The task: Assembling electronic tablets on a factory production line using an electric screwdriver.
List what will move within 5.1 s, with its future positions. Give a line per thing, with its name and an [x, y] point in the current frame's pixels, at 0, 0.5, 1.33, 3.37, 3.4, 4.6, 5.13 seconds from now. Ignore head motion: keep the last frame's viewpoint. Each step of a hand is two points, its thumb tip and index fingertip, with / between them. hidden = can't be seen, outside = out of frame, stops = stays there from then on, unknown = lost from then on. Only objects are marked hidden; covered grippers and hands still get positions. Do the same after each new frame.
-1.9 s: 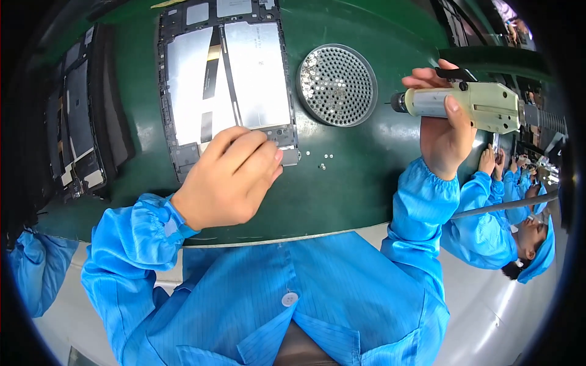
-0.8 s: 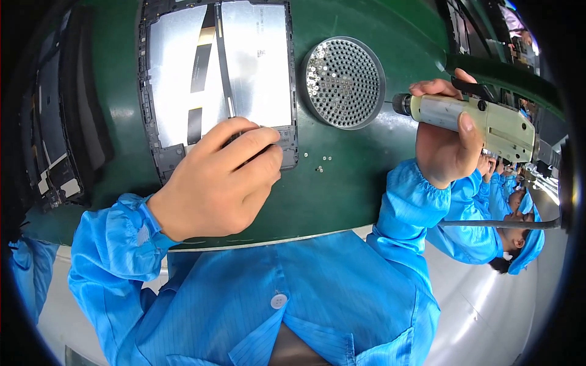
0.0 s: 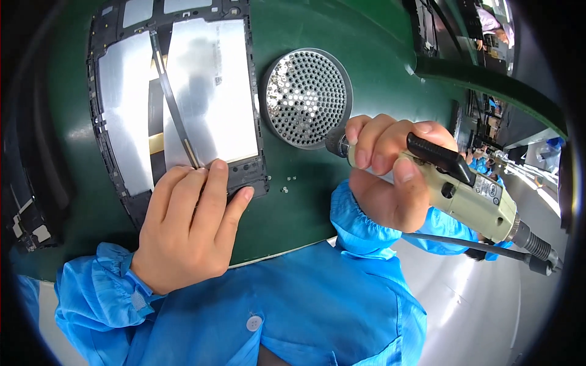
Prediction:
pale green electric screwdriver: [440, 186] [427, 173] [437, 183] [364, 258] [364, 257] [355, 265] [361, 256]
left hand: [227, 202]/[228, 185] [230, 198]/[245, 188] [223, 190]/[249, 177] [236, 192]/[251, 174] stops
right hand: [404, 173]/[430, 121] [391, 166]/[420, 114] [410, 179]/[442, 120] [344, 254]/[375, 203] [344, 254]/[376, 202] [339, 261]/[365, 203] [346, 258]/[375, 199]

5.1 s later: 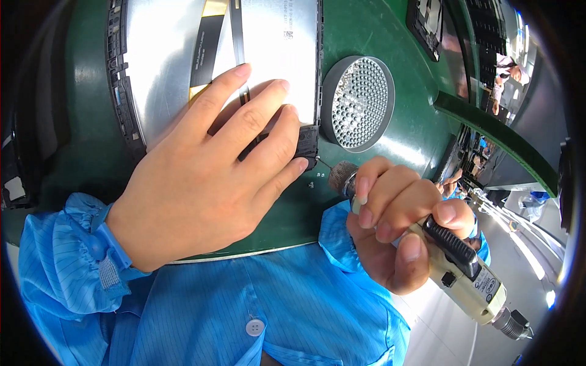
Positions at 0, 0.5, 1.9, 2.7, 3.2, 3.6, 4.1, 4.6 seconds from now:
pale green electric screwdriver: [436, 252] hidden [431, 315] [440, 316] [435, 302] [420, 271] [411, 264] [413, 272]
left hand: [270, 175]/[291, 161] [269, 177]/[291, 162] [271, 204]/[279, 190] [271, 205]/[283, 189] [250, 209]/[260, 187] [249, 204]/[260, 183] [256, 192]/[268, 183] [254, 192]/[268, 181]

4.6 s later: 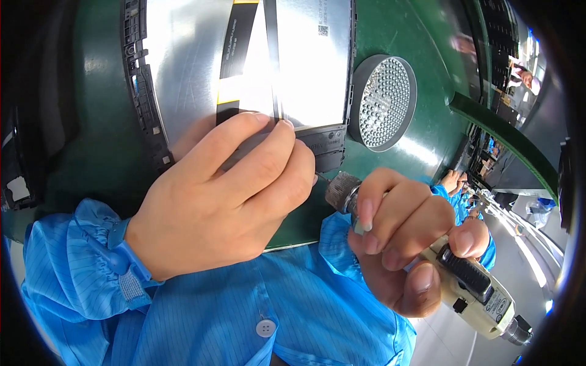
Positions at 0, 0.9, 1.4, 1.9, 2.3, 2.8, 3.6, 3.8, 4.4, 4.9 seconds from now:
pale green electric screwdriver: [446, 270] [442, 277] [444, 279] [440, 278] [437, 279] [439, 278] [436, 277] [436, 276] [453, 300] [482, 212]
right hand: [421, 285]/[486, 236] [420, 287]/[478, 246] [418, 287]/[475, 248] [414, 285]/[475, 247] [413, 281]/[472, 244] [415, 281]/[472, 248] [409, 279]/[471, 246] [409, 279]/[472, 245] [421, 321]/[470, 303] [470, 188]/[488, 173]

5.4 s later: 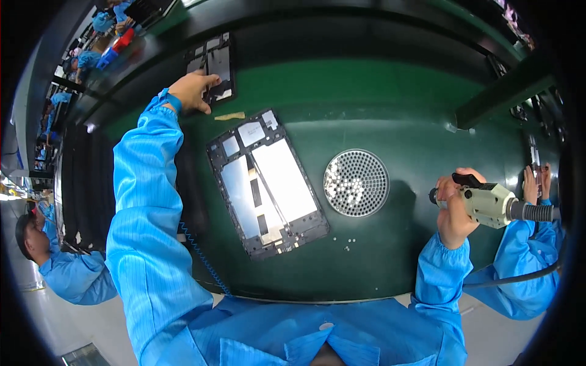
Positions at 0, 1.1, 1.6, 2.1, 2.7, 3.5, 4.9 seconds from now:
pale green electric screwdriver: [481, 203] [476, 196] [451, 220] [395, 220] [393, 215] [307, 239] [311, 237]
open tablet with silver batteries: [210, 67] [158, 191] [179, 212] stops
left hand: [204, 111]/[218, 80] [167, 258]/[153, 220] [303, 249]/[305, 232] [303, 242]/[314, 231] [304, 241]/[318, 231] [308, 244]/[318, 231] unknown
right hand: [452, 188]/[463, 167] [441, 184]/[453, 163] [426, 209]/[435, 171] [382, 221]/[386, 187] [379, 219]/[385, 181] [314, 249]/[304, 212] [319, 246]/[307, 209]

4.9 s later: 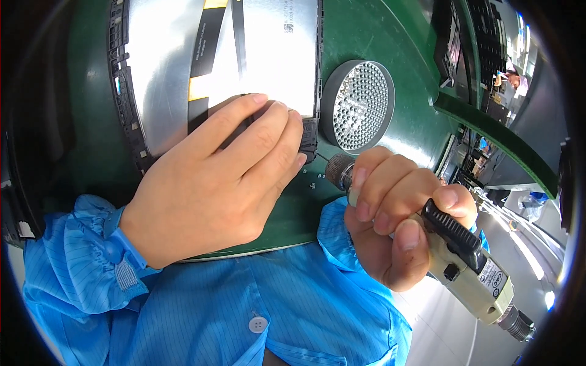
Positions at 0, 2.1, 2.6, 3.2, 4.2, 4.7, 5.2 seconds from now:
pale green electric screwdriver: [441, 245] [426, 293] [407, 295] [404, 291] [435, 281] [465, 201] [450, 198]
right hand: [410, 241]/[458, 196] [387, 294]/[464, 251] [368, 288]/[436, 246] [364, 285]/[432, 242] [401, 280]/[471, 234] [452, 184]/[472, 162] [439, 185]/[458, 164]

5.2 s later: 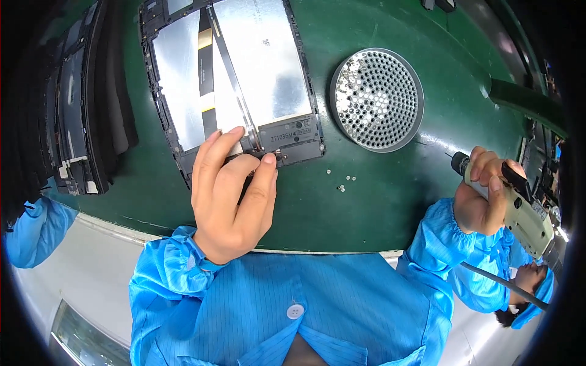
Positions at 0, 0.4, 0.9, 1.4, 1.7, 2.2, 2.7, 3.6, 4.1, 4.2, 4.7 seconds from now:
pale green electric screwdriver: [509, 203] [510, 207] [511, 208] [526, 160] [530, 156] [522, 136] [518, 171] [510, 195] [489, 204] [489, 194] [482, 177]
open tablet with silver batteries: [231, 73] [219, 66] outside hidden hidden hidden hidden hidden hidden hidden hidden
open tablet with silver batteries: outside outside outside hidden hidden [237, 93] [232, 69] [236, 63] [243, 69] [244, 71] [250, 75]
small black plastic cover: [428, 5] [428, 5] [428, 5] outside outside [269, 242] [256, 197] hidden hidden hidden hidden
left hand: [265, 168]/[268, 158] [261, 168]/[264, 155] [219, 40]/[243, 19] outside outside [177, 170]/[189, 129] [215, 174]/[245, 144] [260, 172]/[265, 155] [292, 170]/[283, 153] [292, 170]/[281, 150] [299, 166]/[291, 146]
right hand: [496, 187]/[513, 156] [495, 186]/[514, 157] [488, 178]/[510, 157] [502, 151]/[508, 98] [517, 144]/[519, 99] [501, 118]/[504, 81] [493, 153]/[502, 109] [496, 191]/[507, 119] [454, 190]/[493, 135] [452, 184]/[490, 126] [447, 176]/[483, 116]

